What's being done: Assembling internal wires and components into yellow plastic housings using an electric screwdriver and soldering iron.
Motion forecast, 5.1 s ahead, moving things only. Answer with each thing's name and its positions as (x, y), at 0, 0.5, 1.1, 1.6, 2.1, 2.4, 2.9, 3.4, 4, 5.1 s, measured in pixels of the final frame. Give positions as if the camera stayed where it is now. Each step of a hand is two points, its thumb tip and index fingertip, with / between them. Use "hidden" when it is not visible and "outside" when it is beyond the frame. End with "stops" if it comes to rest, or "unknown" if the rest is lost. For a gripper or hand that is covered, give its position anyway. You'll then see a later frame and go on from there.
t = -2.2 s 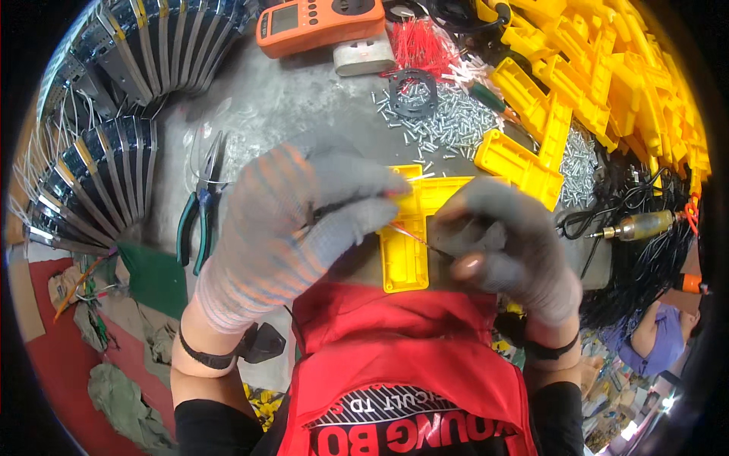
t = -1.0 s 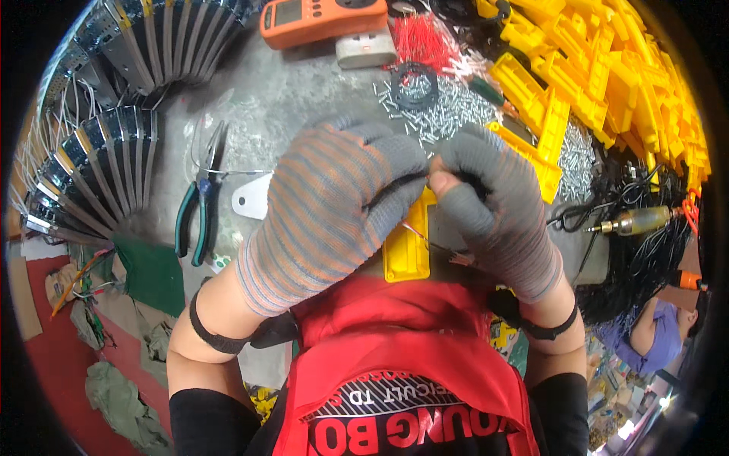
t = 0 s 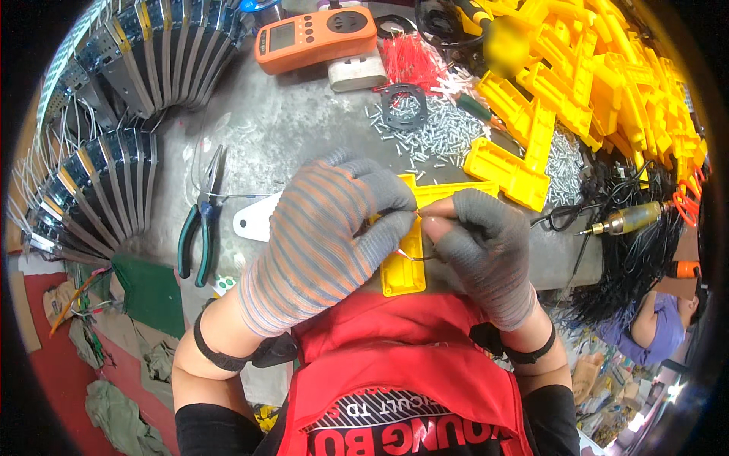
black and yellow soldering iron: (475, 14) (475, 14) (475, 14) (475, 14) (475, 14) outside (632, 152) (579, 189) (559, 177) (559, 201)
thin silver solder wire: (241, 196) (241, 196) (241, 196) (241, 196) (275, 183) (215, 150) (204, 156) (188, 165) (182, 160) (191, 184)
black power cord with blue and brown leads: (433, 258) (435, 250) (432, 255) (457, 225) (501, 247) stops
white sleeved lead wire: (403, 253) (409, 245) (409, 251) (401, 246) (393, 241) stops
white sleeved lead wire: (418, 213) hidden hidden hidden (398, 214) stops
left hand: (402, 222)/(395, 207) (401, 225)/(405, 209) (396, 229)/(400, 212) (412, 230)/(413, 212) (243, 203)/(250, 189) (283, 194)/(313, 159) (376, 272)/(386, 227) (325, 219)/(354, 193) (330, 208)/(366, 189) (333, 230)/(370, 216)
right hand: (428, 227)/(428, 216) (429, 230)/(433, 205) (428, 234)/(439, 215) (434, 236)/(444, 222) (532, 62)/(528, 29) outside (678, 147)/(650, 108) (622, 149)/(584, 138) (600, 149)/(571, 131) (604, 162)/(576, 141)

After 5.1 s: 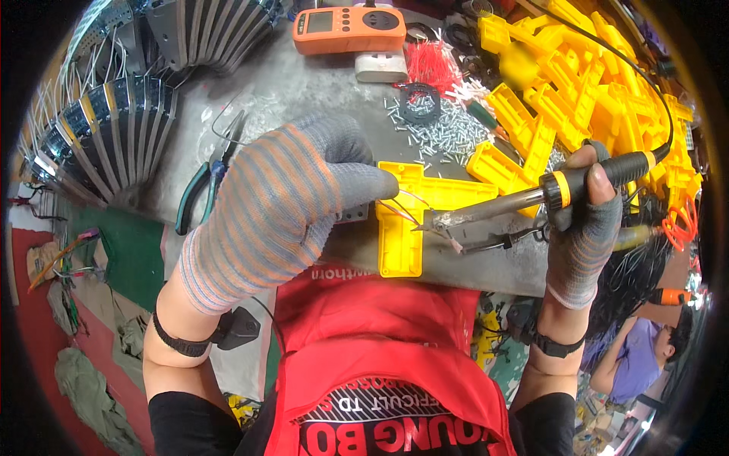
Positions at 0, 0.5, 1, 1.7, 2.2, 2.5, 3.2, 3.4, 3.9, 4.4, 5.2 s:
black and yellow soldering iron: (552, 190) (554, 193) (601, 164) (470, 5) stops
thin silver solder wire: (219, 128) (215, 135) (240, 149) (266, 163) stops
black power cord with blue and brown leads: (492, 244) (492, 244) (492, 244) (492, 244) (499, 249) (514, 246) (460, 218) (470, 226) (470, 229) (455, 239) (425, 258)
white sleeved lead wire: (399, 212) (399, 212) hidden hidden hidden (419, 226) (424, 218) (416, 216) (422, 226) (427, 235) (412, 263)
white sleeved lead wire: (410, 195) (410, 195) (426, 216) (444, 241) (411, 220) (424, 214) (439, 201) (442, 202) (440, 212) (425, 207) hidden
left hand: (345, 194)/(382, 185) (324, 168)/(358, 158) (383, 242)/(397, 208) (399, 244)/(408, 232) (385, 241)/(396, 226) (380, 230)/(393, 216) (393, 227)/(396, 212) (397, 225)/(400, 203) (396, 233)/(408, 212) (404, 216)/(409, 190) (385, 228)/(395, 217)
right hand: (594, 166)/(571, 149) (596, 169)/(574, 152) (633, 155)/(613, 140) (527, 66)/(522, 28) (417, 263)/(422, 241) (430, 243)/(438, 236) (442, 213)/(440, 227) (428, 213)/(433, 229) (423, 221)/(426, 233) (447, 214)/(447, 229) (458, 245)/(458, 241)

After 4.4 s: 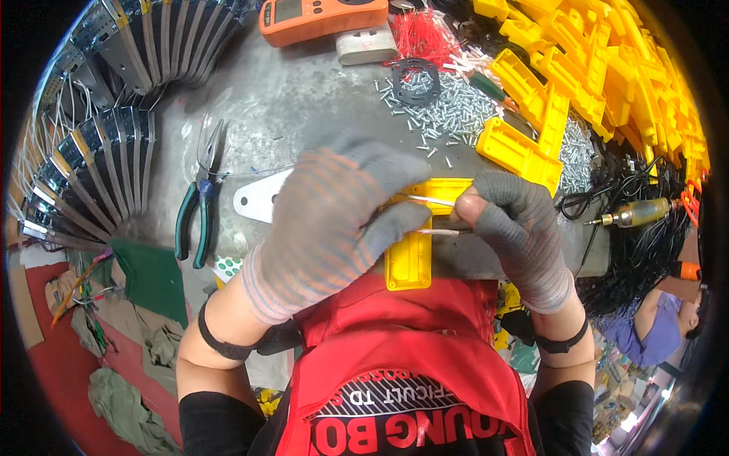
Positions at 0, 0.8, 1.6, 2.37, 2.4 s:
black power cord with blue and brown leads: (469, 228) (438, 255) (506, 238) stops
white sleeved lead wire: (439, 231) (424, 264) (427, 247) stops
white sleeved lead wire: (433, 201) hidden (426, 220) stops
left hand: (410, 215)/(412, 186) (392, 228)/(401, 216) (396, 219)/(407, 191) stops
right hand: (458, 207)/(460, 221) (473, 243)/(473, 235) (678, 122)/(645, 122) (553, 89)/(507, 201) (546, 91)/(502, 204)

